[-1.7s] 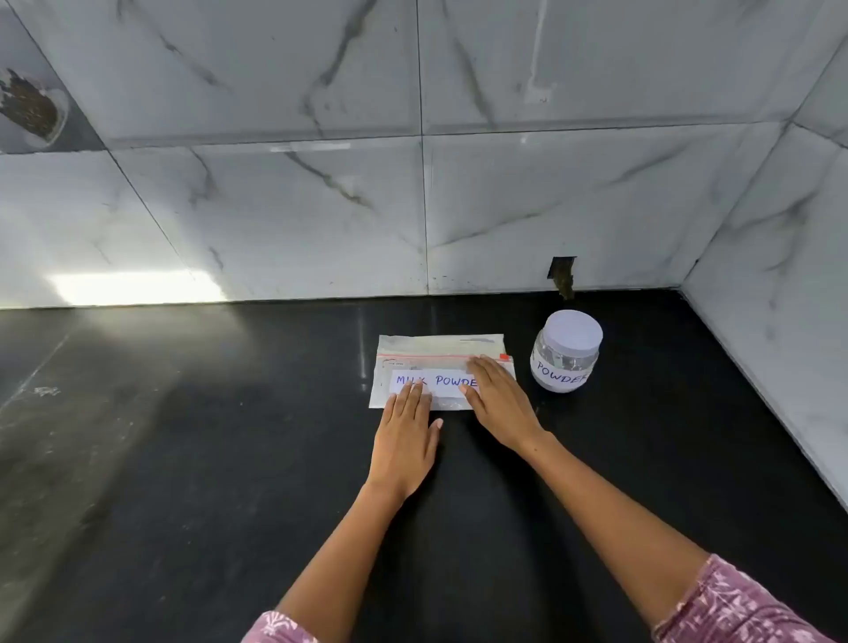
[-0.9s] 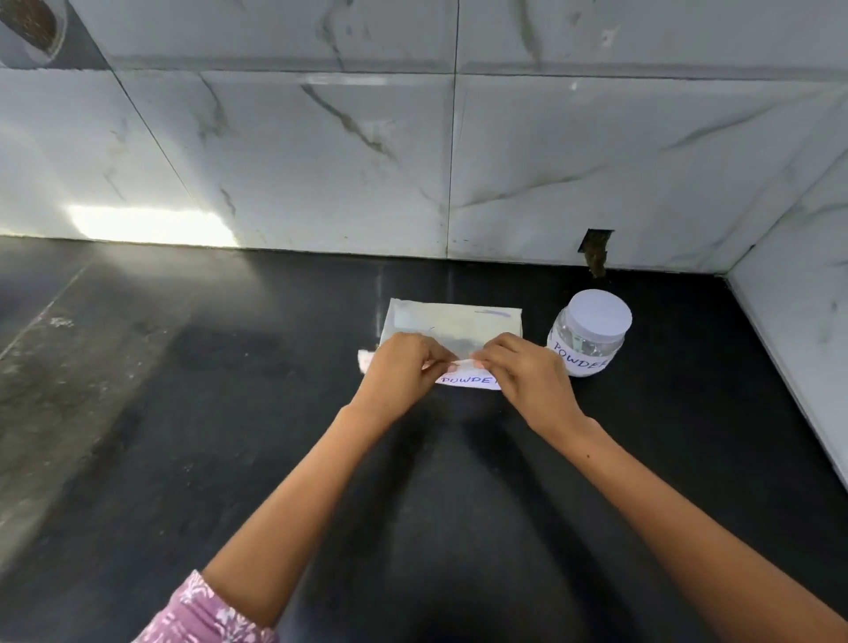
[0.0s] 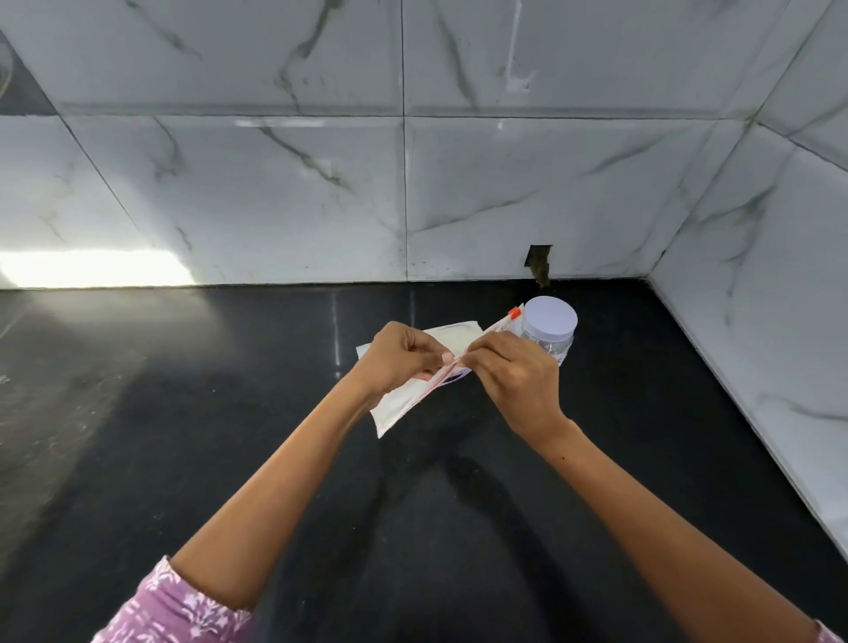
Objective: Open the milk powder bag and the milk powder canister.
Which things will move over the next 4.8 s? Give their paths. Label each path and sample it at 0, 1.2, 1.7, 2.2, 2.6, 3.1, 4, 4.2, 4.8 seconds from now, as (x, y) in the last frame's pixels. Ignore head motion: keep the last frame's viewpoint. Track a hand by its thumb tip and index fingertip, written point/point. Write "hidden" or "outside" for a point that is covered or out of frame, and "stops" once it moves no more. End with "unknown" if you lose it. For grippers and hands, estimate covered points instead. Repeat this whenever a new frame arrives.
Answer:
clear zip bag labeled milk powder: (437, 361) (453, 398) (454, 399) (451, 400) (450, 407) stops
small clear labeled canister: (545, 342) (545, 342) (545, 342) (545, 342) (533, 340) (514, 377) (485, 402) (481, 406) (468, 398)
round pale lavender lid: (550, 317) (550, 317) (550, 317) (550, 317) (544, 311) (529, 347) (507, 387) (509, 391) (535, 361)
left hand: (451, 359)/(451, 361) (437, 468)/(452, 455) (415, 494)/(449, 461) (496, 442)/(504, 437) (526, 404)/(518, 382) (547, 391)/(501, 340) (509, 436)/(482, 365) (501, 434)/(476, 365) (489, 438)/(457, 364)
right hand: (466, 350)/(468, 355) (513, 441)/(514, 429) (517, 454)/(520, 432) (544, 379)/(560, 364) (522, 321)/(558, 311) (501, 353)/(536, 325) (485, 389)/(498, 345) (482, 428)/(472, 352) (512, 393)/(533, 344)

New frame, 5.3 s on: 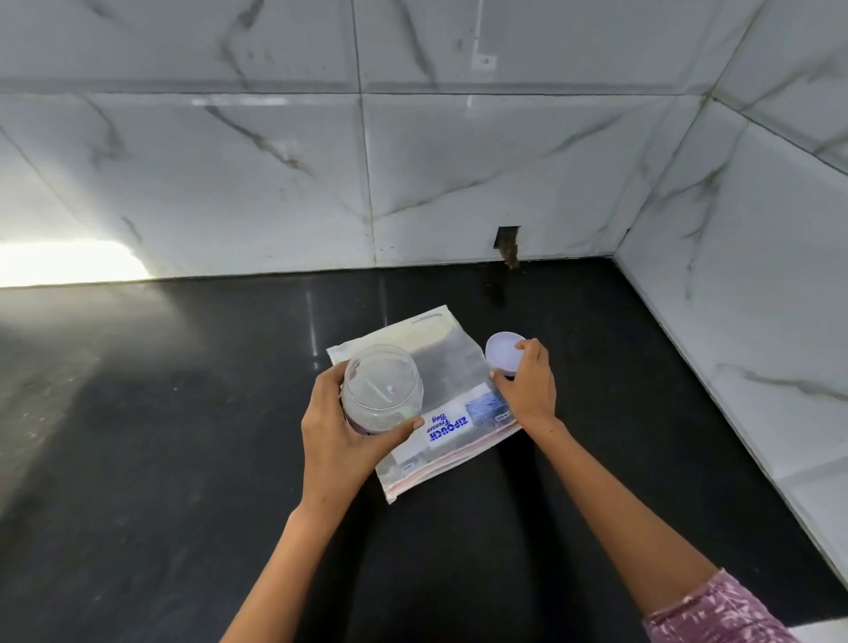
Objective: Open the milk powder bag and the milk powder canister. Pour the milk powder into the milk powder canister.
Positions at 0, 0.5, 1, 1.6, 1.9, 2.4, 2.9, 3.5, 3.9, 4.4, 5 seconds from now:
clear zip bag labeled milk powder: (431, 395) (431, 395) (394, 357) (435, 332) (440, 340) (449, 357) (467, 320) (458, 329) (458, 318) (450, 315) (450, 305)
small clear labeled canister: (382, 391) (294, 451) (300, 447) (340, 402) (351, 414) stops
left hand: (421, 425)/(364, 363) (344, 474)/(274, 429) (349, 469)/(279, 428) (392, 425)/(326, 372) (403, 318)/(381, 270) (418, 257)/(420, 266) (437, 216)/(449, 217) (484, 259)/(484, 258) (460, 249)/(459, 255) (492, 261)/(491, 263) (480, 218)/(480, 218)
right hand: (494, 375)/(518, 350) (438, 486)/(431, 460) (419, 370)/(421, 371) (426, 245)/(423, 243) (414, 266)/(413, 256) (450, 283)/(447, 276) (476, 225)/(475, 229) (497, 266)/(506, 263) (529, 280)/(531, 268) (512, 265)/(540, 241) (525, 341)/(527, 337)

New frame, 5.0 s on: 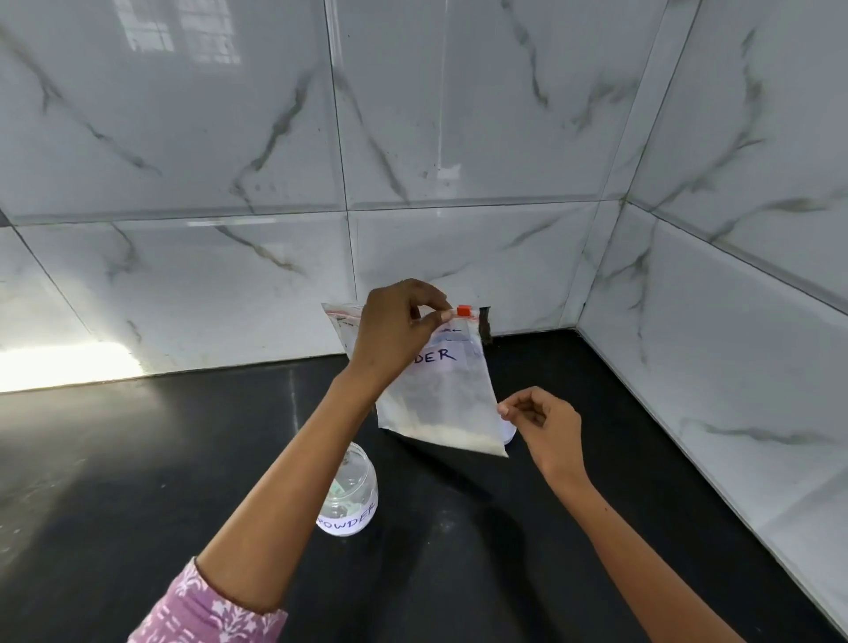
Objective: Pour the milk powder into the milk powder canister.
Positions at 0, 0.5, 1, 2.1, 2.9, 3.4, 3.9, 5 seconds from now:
clear zip bag labeled milk powder: (431, 382) (416, 374) (425, 375) (437, 410) (431, 406) (438, 353) (457, 369) (396, 377)
left hand: (450, 308)/(449, 307) (449, 293)/(449, 292) (447, 278)/(445, 275) (370, 347)/(371, 340) (356, 349)/(357, 342) (366, 294)/(366, 284) (437, 273)/(432, 266) (308, 440)/(300, 436)
right hand: (501, 409)/(502, 406) (479, 437)/(484, 432) (455, 435)/(455, 414) (511, 399)/(506, 391) (530, 390)/(525, 380) (535, 342)/(530, 338) (422, 439)/(435, 408) (470, 419)/(465, 399)

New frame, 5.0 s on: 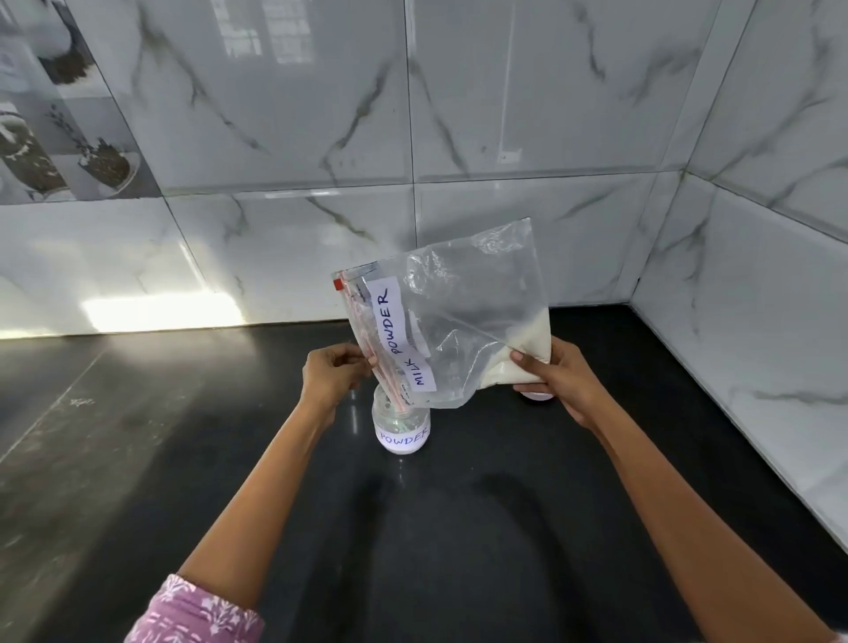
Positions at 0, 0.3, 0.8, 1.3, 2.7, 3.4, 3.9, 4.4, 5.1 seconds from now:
clear zip bag labeled milk powder: (450, 316) (437, 314) (423, 304) (411, 307) (385, 306) (382, 308) (387, 311) (383, 321) (378, 328)
left hand: (378, 362)/(371, 359) (370, 371)/(368, 373) (366, 362)/(371, 367) (356, 380)/(366, 374) (350, 394)/(359, 385) (342, 396)/(354, 384) (343, 396)/(355, 385) (348, 400)/(355, 390) (349, 406)/(355, 392)
right hand: (513, 354)/(509, 340) (508, 336)/(508, 323) (498, 313)/(494, 300) (487, 316)/(479, 296) (452, 271)/(455, 282) (468, 265)/(461, 280) stops

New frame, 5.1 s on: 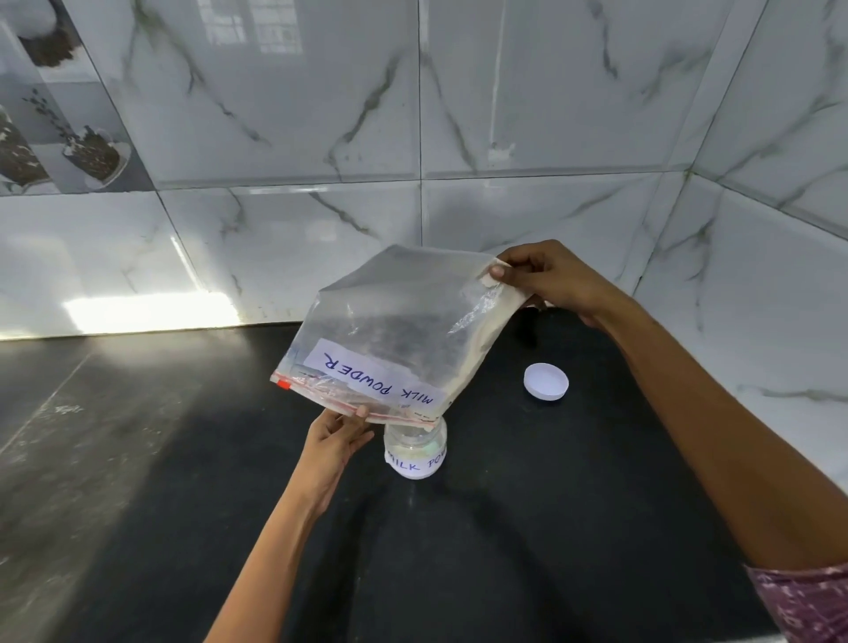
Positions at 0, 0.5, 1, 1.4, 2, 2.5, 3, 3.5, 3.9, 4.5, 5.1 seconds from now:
clear zip bag labeled milk powder: (398, 331) (399, 329) (402, 327) (399, 324) (395, 319) (393, 318) (392, 316) (399, 312) (395, 321) (385, 326) (421, 311)
left hand: (366, 412)/(372, 397) (367, 414)/(372, 403) (364, 410)/(376, 398) (362, 410)/(374, 397) (360, 414)/(368, 400) (362, 417)/(367, 402) (360, 416)/(365, 404) (359, 418)/(365, 407) (362, 416)/(364, 417) (363, 426)/(358, 430) (360, 406)/(370, 401)
right hand: (493, 267)/(485, 277) (493, 263)/(488, 283) (503, 312)/(488, 288) (515, 290)/(505, 289) (498, 290)/(493, 288) (504, 300)/(497, 293) (509, 291)/(505, 285) (516, 295)/(513, 290) (511, 290)/(512, 285) (493, 303)/(503, 291) (476, 292)/(477, 286)

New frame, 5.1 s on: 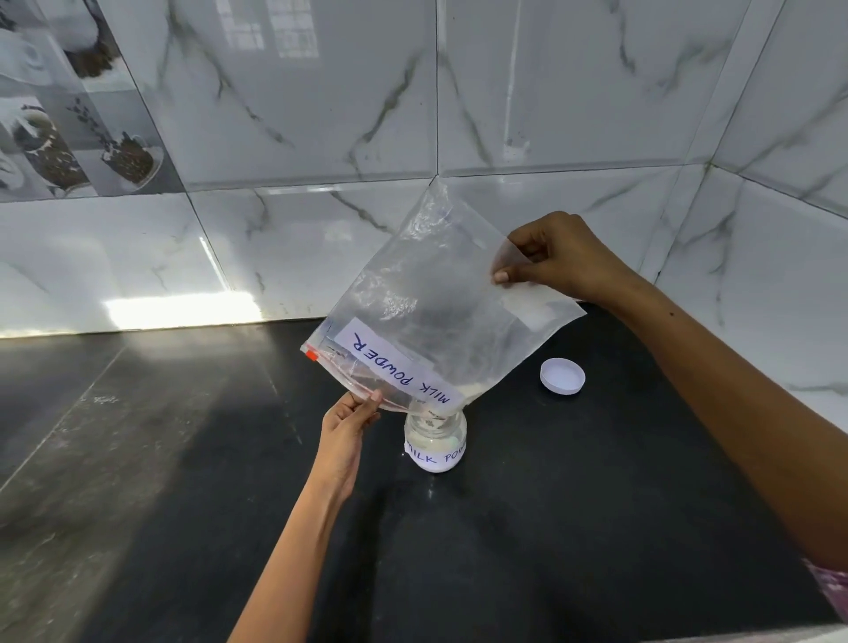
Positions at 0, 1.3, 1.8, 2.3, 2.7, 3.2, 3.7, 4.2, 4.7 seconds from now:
clear zip bag labeled milk powder: (440, 302) (417, 318) (408, 316) (403, 311) (403, 303) (403, 309) (419, 308) (423, 299) (402, 317)
left hand: (381, 395)/(391, 391) (373, 408)/(383, 402) (373, 409)/(376, 405) (377, 407)/(382, 394) (383, 400)/(381, 390) (377, 409)/(362, 404) (392, 408)/(389, 404) (401, 409)/(411, 393) (395, 413)/(394, 408)
right hand: (495, 284)/(495, 277) (508, 293)/(512, 289) (491, 272)/(493, 270) (483, 287)/(493, 284) (481, 264)/(484, 258) (481, 271)/(490, 269) (483, 290)/(497, 284) (491, 278)/(494, 274) (462, 289)/(473, 286)

